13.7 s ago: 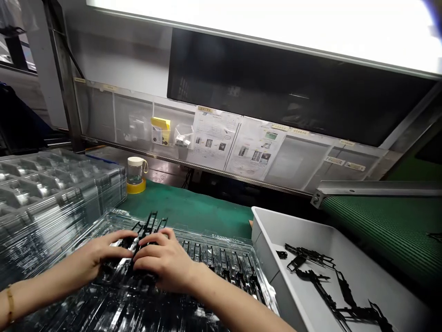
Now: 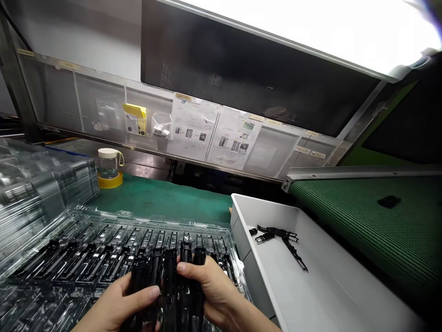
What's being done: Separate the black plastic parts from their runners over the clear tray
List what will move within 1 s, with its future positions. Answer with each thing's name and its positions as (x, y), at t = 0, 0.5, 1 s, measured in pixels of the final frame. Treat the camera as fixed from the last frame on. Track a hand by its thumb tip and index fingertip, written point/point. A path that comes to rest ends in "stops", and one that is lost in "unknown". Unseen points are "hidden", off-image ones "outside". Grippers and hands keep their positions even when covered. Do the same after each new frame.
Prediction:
bunch of black plastic parts: (168, 286) (165, 298) (162, 294)
left hand: (164, 278)/(161, 273) (162, 288)/(163, 272) (164, 288)/(157, 271)
right hand: (178, 270)/(177, 261) (184, 264)/(176, 269) (180, 260)/(172, 260)

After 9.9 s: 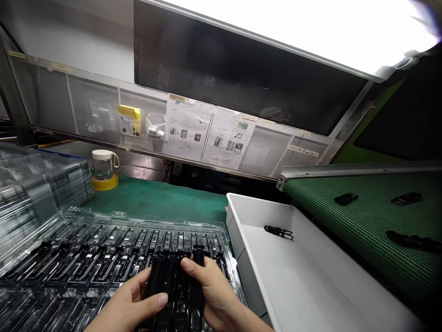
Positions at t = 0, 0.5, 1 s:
bunch of black plastic parts: (176, 288) (169, 295) (176, 276)
right hand: (182, 260)/(181, 259) (182, 256)/(185, 265) (181, 275)/(180, 267)

